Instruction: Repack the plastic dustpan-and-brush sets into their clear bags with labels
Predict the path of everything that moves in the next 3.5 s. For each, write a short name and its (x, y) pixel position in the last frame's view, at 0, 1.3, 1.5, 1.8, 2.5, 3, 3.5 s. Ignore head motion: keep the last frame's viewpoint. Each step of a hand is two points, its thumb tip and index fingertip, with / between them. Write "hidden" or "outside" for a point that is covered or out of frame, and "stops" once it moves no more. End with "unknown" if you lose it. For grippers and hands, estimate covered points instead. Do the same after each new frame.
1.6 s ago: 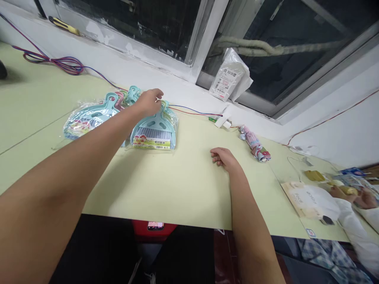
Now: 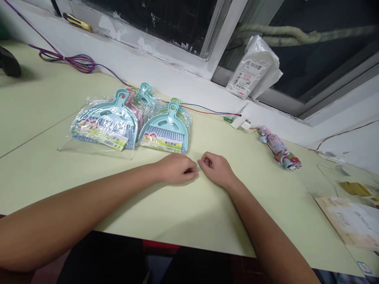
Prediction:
light blue plastic dustpan: (166, 132) (166, 132) (166, 132) (166, 132) (166, 132) (169, 131) (170, 153)
light blue hand brush: (166, 129) (166, 129) (166, 129) (166, 129) (166, 129) (170, 128) (170, 151)
clear plastic bag: (165, 133) (165, 133) (165, 133) (165, 133) (165, 133) (169, 133) (170, 155)
colorful paper label: (161, 143) (161, 143) (161, 143) (161, 143) (161, 143) (165, 145) (170, 166)
left hand: (196, 174)/(184, 176) (196, 176)/(186, 178) (196, 176)/(186, 178) (195, 176)/(186, 178) (196, 157)/(190, 161) (158, 119)/(160, 114) (169, 130)/(160, 136)

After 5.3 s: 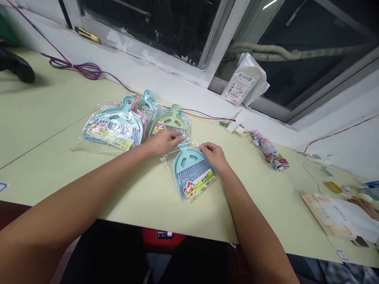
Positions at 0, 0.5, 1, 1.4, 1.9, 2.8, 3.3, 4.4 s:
light blue plastic dustpan: (192, 170) (196, 177) (195, 176) (195, 178) (193, 179) (199, 177) (226, 177) (218, 164)
light blue hand brush: (191, 166) (195, 174) (194, 173) (193, 176) (192, 177) (198, 175) (225, 175) (217, 163)
clear plastic bag: (189, 168) (192, 173) (191, 172) (187, 171) (183, 168) (179, 164) (178, 164) (186, 179)
colorful paper label: (200, 185) (207, 194) (205, 195) (205, 198) (203, 197) (213, 195) (239, 193) (240, 175)
left hand: (185, 140)/(183, 144) (185, 152)/(180, 152) (185, 147)/(181, 151) (179, 145)/(181, 146) (182, 145)/(175, 147) (175, 130)/(170, 135) (178, 138)/(173, 132) (192, 163)/(191, 155)
right hand: (200, 146)/(198, 148) (201, 146)/(199, 148) (195, 151)/(196, 155) (188, 158)/(189, 156) (187, 161)/(192, 166) (195, 167)/(198, 163) (222, 168)/(223, 165) (217, 153)/(216, 152)

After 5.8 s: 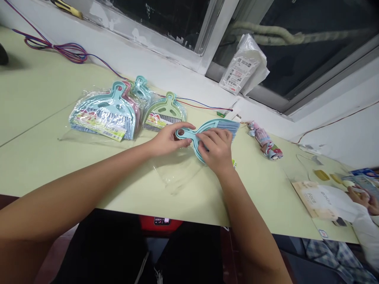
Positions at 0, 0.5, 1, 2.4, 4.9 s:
light blue plastic dustpan: (212, 139) (212, 137) (209, 136) (207, 136) (176, 169)
light blue hand brush: (212, 136) (212, 134) (209, 134) (232, 150) (205, 149)
left hand: (192, 143)/(195, 130) (192, 143)/(195, 132) (192, 144)/(193, 132) (182, 125)/(184, 125) (167, 117)/(157, 126)
right hand: (203, 141)/(195, 136) (202, 141)/(195, 137) (201, 142)/(194, 139) (232, 140)/(231, 136) (243, 138)/(240, 142)

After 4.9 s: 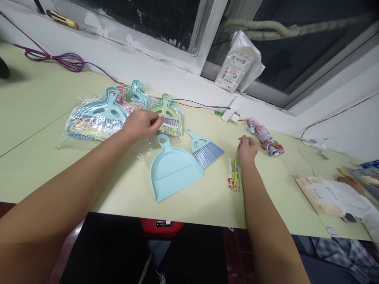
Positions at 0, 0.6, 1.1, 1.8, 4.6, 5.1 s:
light blue hand brush: (204, 149) (204, 151) (213, 142) (189, 166) (178, 166) (179, 168)
left hand: (162, 119)/(153, 128) (170, 136)/(168, 139) (165, 139)/(168, 139) (168, 137)/(165, 143) (174, 135)/(166, 143) (174, 136)/(165, 143)
right hand: (241, 136)/(239, 140) (199, 144)/(199, 141) (212, 135)/(214, 130) (189, 156)/(189, 151) unknown

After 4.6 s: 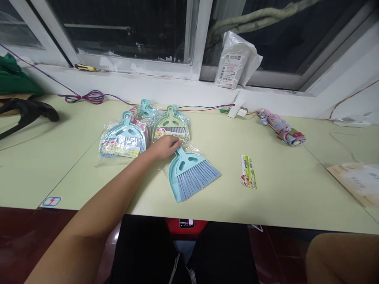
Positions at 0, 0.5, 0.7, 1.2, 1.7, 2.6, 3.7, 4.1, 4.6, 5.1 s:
light blue plastic dustpan: (187, 174) (188, 175) (189, 172) (185, 174) (187, 176) (197, 156) (220, 136) (224, 140) (221, 144) (207, 149)
light blue hand brush: (191, 169) (193, 169) (194, 168) (184, 170) (187, 173) (195, 154) (218, 134) (222, 140) (218, 144) (205, 148)
clear plastic bag: (184, 159) (184, 159) (184, 159) (184, 159) (184, 159) (184, 159) (191, 169) (180, 163) (181, 155) (182, 158)
left hand: (183, 141)/(177, 150) (183, 142)/(177, 150) (183, 142)/(176, 149) (183, 141)/(177, 148) (186, 145)/(186, 148) (176, 137)/(181, 134) (193, 167)/(189, 169) (188, 158)/(184, 162) (188, 151)/(185, 156) (189, 150)/(188, 155)

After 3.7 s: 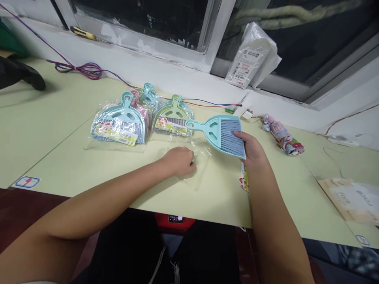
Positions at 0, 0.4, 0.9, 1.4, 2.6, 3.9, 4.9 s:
light blue plastic dustpan: (224, 135) (227, 140) (224, 144) (208, 146) (205, 139) (200, 134) (192, 148)
light blue hand brush: (222, 133) (226, 140) (221, 144) (206, 146) (203, 137) (199, 132) (191, 146)
clear plastic bag: (191, 166) (181, 158) (184, 149) (184, 152) (188, 138) (204, 136) (195, 152)
left hand: (192, 164)/(187, 165) (188, 154)/(183, 158) (189, 146)/(185, 151) (191, 145)/(188, 150) (177, 120)/(179, 126) (173, 120)/(175, 122) (173, 127)/(173, 130)
right hand: (232, 134)/(227, 132) (234, 137)/(229, 136) (230, 140)/(229, 138) (216, 145)/(215, 143) (216, 142)/(213, 139) (227, 135)/(225, 139) unknown

